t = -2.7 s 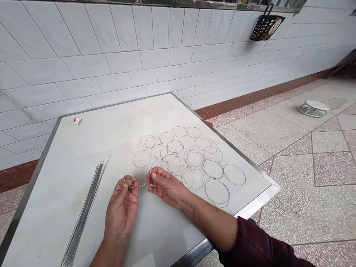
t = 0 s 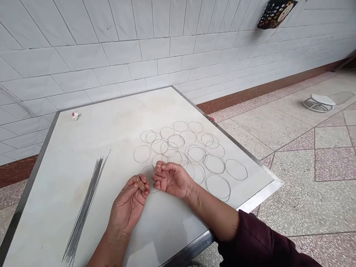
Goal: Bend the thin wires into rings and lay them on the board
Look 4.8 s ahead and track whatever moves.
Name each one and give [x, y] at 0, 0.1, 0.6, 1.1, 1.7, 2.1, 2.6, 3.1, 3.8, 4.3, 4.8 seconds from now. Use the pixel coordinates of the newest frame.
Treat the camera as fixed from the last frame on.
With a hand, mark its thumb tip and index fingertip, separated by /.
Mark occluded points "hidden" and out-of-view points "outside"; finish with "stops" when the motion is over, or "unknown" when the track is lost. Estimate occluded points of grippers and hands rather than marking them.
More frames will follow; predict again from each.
thin metal wire: [150, 179] [151, 180] [145, 175] [141, 173] [140, 174] [150, 184] [152, 190] stops
left hand: [141, 184]/[139, 184] [141, 184]/[140, 184] [136, 180]/[132, 180] [134, 178]/[131, 181] [132, 178]/[128, 182] [145, 182]/[147, 188] [146, 185]/[147, 191] [144, 182]/[146, 190] [145, 182]/[146, 191] [143, 184]/[141, 191] [145, 184]/[143, 187]
right hand: [162, 169]/[162, 170] [161, 169]/[162, 170] [159, 164]/[153, 168] [146, 180]/[147, 182] [146, 180]/[146, 183] [148, 176]/[146, 174] [150, 181]/[144, 185] [153, 178]/[149, 184] [151, 182]/[146, 184] [158, 174]/[152, 178] [160, 171]/[153, 172]

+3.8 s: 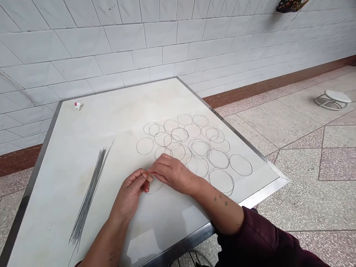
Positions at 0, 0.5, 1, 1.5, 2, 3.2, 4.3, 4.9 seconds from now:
left hand: [148, 173]/[149, 182] [146, 175]/[145, 182] [148, 175]/[146, 178] [146, 173]/[146, 175] [142, 168]/[144, 170] [148, 172]/[150, 168] [151, 179]/[149, 162] [150, 179]/[148, 161]
right hand: [154, 174]/[149, 175] [161, 166]/[155, 169] [163, 163]/[157, 163] [163, 164]/[155, 163] [162, 164]/[157, 164] [151, 173]/[144, 172] [153, 170]/[150, 171] [156, 167]/[152, 170]

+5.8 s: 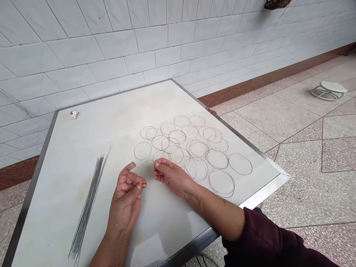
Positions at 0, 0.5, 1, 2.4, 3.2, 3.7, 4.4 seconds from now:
thin metal wire: [148, 175] [141, 169] [140, 169] [140, 169] [141, 171] [143, 175] [146, 173]
left hand: [143, 182]/[134, 164] [138, 176]/[130, 164] [136, 176]/[127, 165] [133, 177]/[128, 166] [136, 177]/[128, 166] [134, 172]/[128, 165] [138, 164]/[138, 155]
right hand: [154, 164]/[156, 168] [146, 182]/[147, 180] [147, 178]/[149, 179] [146, 184]/[146, 180] [151, 174]/[155, 175] [154, 174]/[155, 170] [156, 174]/[155, 169]

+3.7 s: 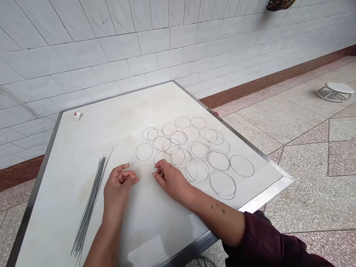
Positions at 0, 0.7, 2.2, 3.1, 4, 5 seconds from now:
left hand: [136, 172]/[130, 165] [140, 165]/[140, 155] [134, 171]/[132, 160] [97, 231]/[105, 217] [92, 229]/[96, 211] [94, 233]/[99, 209]
right hand: [155, 174]/[156, 171] [158, 175]/[156, 170] [164, 168]/[158, 164] [152, 220]/[142, 214] [151, 217]/[144, 217] [149, 216]/[144, 215]

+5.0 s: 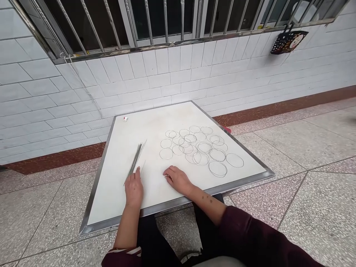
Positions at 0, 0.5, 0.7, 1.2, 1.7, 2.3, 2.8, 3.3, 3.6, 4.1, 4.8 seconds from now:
thin metal wire: [142, 170] [142, 173] [142, 176] [133, 182] [134, 178] [153, 215] [164, 203] [164, 204] [165, 205] [166, 205] [171, 218]
left hand: [136, 178]/[139, 168] [136, 179]/[136, 168] [128, 187]/[124, 177] [113, 203]/[112, 198] [120, 203]/[122, 198] [134, 199]/[136, 194] [153, 202]/[155, 197] [152, 201]/[151, 195] [151, 202]/[150, 197] [149, 202]/[149, 194] [154, 205]/[157, 198]
right hand: [167, 177]/[164, 176] [169, 177]/[165, 176] [158, 176]/[155, 177] [140, 179]/[141, 183] [152, 181]/[150, 182] [159, 216]/[157, 216] [173, 198]/[168, 199] [174, 197]/[169, 201] [176, 197]/[170, 202] [177, 203]/[172, 203] [185, 197]/[173, 188]

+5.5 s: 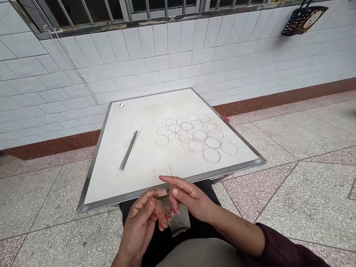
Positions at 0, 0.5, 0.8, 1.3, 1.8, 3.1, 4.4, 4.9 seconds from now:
thin metal wire: [164, 217] [170, 226] [169, 226] [170, 226] [168, 221] [179, 224] [186, 220] [192, 227]
left hand: [154, 196]/[165, 196] [157, 205]/[167, 205] [158, 202]/[172, 207] [162, 204]/[177, 208] [160, 205]/[172, 223] [172, 206]/[179, 219] [174, 212]/[177, 215] [177, 219]/[181, 225]
right hand: [174, 191]/[160, 178] [176, 200]/[162, 178] [177, 210]/[158, 191] [180, 218]/[160, 185] [179, 214]/[155, 198] [177, 208]/[169, 206] [175, 202]/[172, 206] [177, 210]/[172, 211]

